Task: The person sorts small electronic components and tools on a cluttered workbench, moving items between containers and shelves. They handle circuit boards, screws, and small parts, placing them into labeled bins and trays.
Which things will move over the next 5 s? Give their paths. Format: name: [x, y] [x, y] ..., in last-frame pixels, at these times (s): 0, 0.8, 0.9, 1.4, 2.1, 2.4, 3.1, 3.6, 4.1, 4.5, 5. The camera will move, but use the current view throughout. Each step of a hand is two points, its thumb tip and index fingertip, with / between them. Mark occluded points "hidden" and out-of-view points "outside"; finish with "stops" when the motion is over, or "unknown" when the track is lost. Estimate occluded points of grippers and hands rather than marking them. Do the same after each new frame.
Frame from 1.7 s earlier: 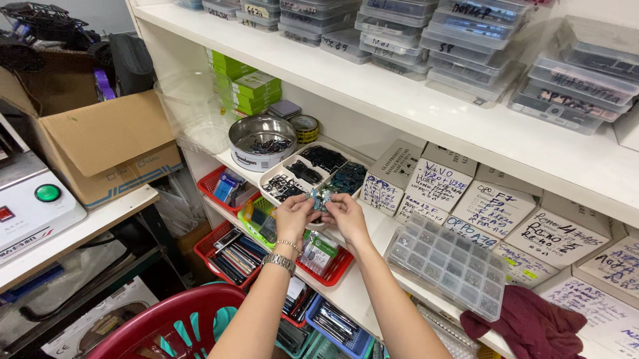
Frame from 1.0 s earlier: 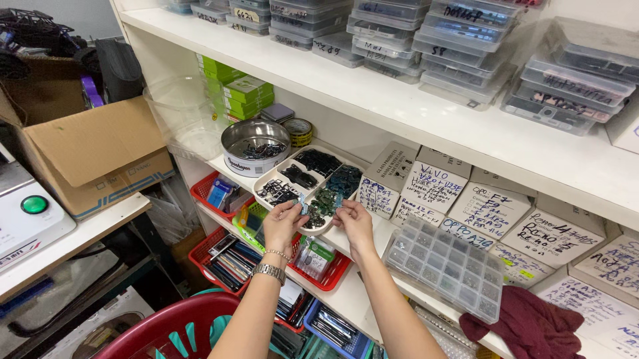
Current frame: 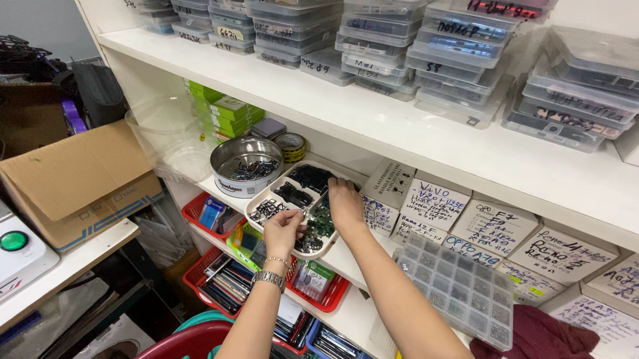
left hand: [300, 213]/[301, 212] [301, 220]/[296, 216] [290, 228]/[288, 224] [238, 338]/[237, 331] outside unknown
right hand: [336, 194]/[334, 185] [313, 233]/[315, 229] [303, 243]/[306, 240] [258, 324]/[258, 313] outside outside unknown

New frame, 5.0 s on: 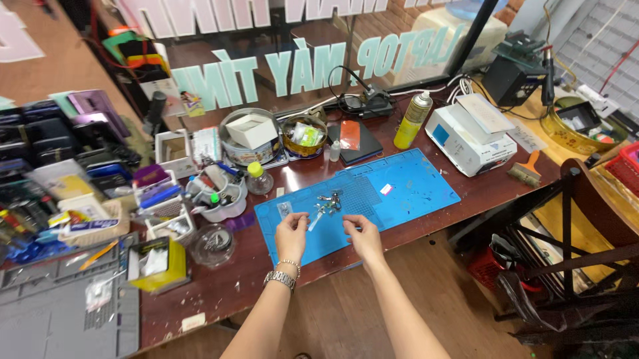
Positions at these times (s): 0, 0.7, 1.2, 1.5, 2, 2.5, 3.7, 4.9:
bunch of green and black circuit boards: [329, 204] [329, 204] [329, 204] [333, 184] [330, 178] [320, 179] [326, 162] [344, 228]
left hand: [304, 216]/[307, 216] [319, 185]/[316, 185] [320, 187]/[318, 188] [320, 190]/[318, 190] [323, 187]/[320, 191] [314, 190]/[314, 189] [320, 177]/[322, 172] [342, 235]/[341, 229]
right hand: [346, 224]/[344, 219] [339, 191]/[345, 188] [344, 183]/[347, 178] [334, 188]/[335, 183] [326, 191]/[328, 190] [325, 182]/[322, 181] [329, 172]/[327, 170] [354, 237]/[352, 232]

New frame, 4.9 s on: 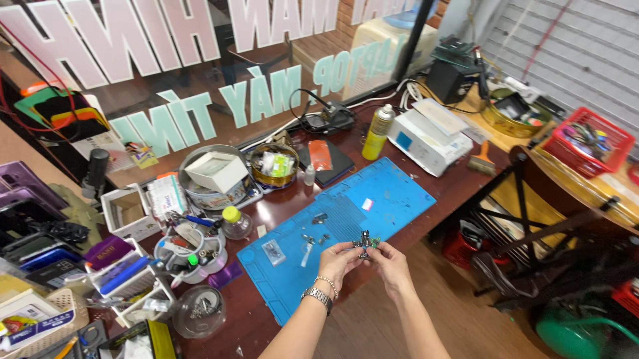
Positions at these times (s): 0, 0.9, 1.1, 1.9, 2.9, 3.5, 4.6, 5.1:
bunch of green and black circuit boards: [365, 243] outside outside outside hidden hidden hidden hidden
left hand: [359, 250]/[355, 245] outside outside outside unknown
right hand: [370, 248]/[366, 244] outside outside outside unknown

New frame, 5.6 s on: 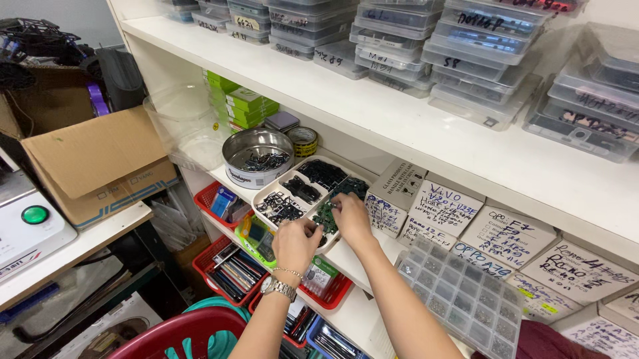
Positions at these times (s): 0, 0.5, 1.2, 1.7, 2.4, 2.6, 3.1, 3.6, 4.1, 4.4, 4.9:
left hand: [321, 229]/[314, 230] [316, 233]/[316, 230] outside outside unknown
right hand: [334, 211]/[334, 203] [323, 233]/[321, 229] outside outside unknown

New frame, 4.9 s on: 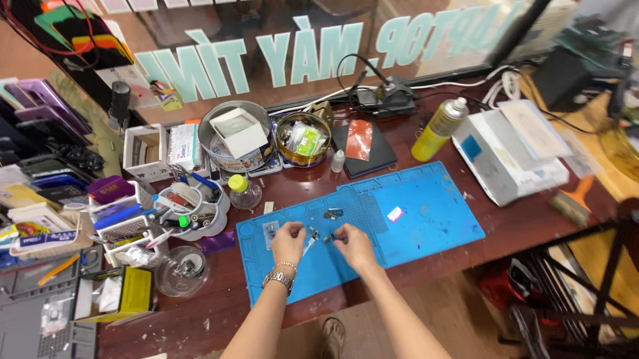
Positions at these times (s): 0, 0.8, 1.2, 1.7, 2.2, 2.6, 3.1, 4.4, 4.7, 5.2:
bunch of blue circuit boards: [319, 236] [333, 214] [336, 209] [300, 209] [316, 210] [321, 214] [306, 219] [368, 279] outside outside
small clear bag with a part: [271, 233] [271, 233] [271, 233] [271, 233] [283, 225] [295, 212] [287, 210] [341, 291] outside outside
left hand: [303, 229]/[300, 226] [315, 229]/[305, 226] [296, 218]/[286, 216] [293, 207]/[291, 204] [287, 231]/[272, 228] [297, 214]/[296, 211] [284, 218]/[288, 213] [354, 273]/[364, 269] [373, 355]/[386, 351] outside
right hand: [336, 242]/[339, 234] [336, 221]/[339, 209] [340, 215]/[339, 206] [303, 209]/[302, 206] [313, 209]/[313, 207] [319, 208]/[316, 203] [304, 209]/[305, 211] [354, 280]/[364, 272] outside/[395, 356] outside

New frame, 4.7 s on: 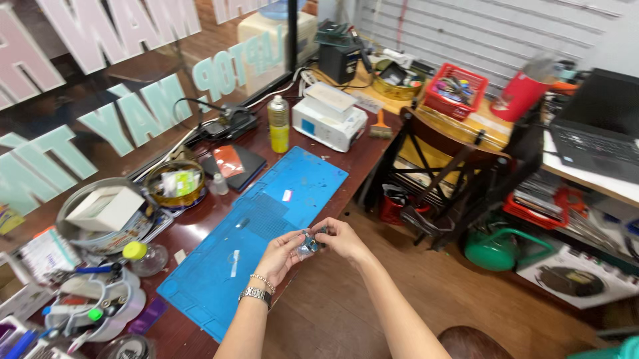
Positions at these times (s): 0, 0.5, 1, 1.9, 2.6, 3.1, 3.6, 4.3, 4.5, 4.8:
bunch of blue circuit boards: [313, 241] [359, 325] outside outside outside outside outside outside outside outside
small clear bag with a part: [305, 248] outside outside outside outside outside outside outside outside outside
left hand: [302, 236]/[310, 232] [349, 316]/[357, 316] [431, 357]/[436, 348] outside outside outside outside outside outside outside
right hand: [317, 235]/[315, 230] [369, 322]/[368, 310] outside/[452, 345] outside outside outside outside outside outside outside

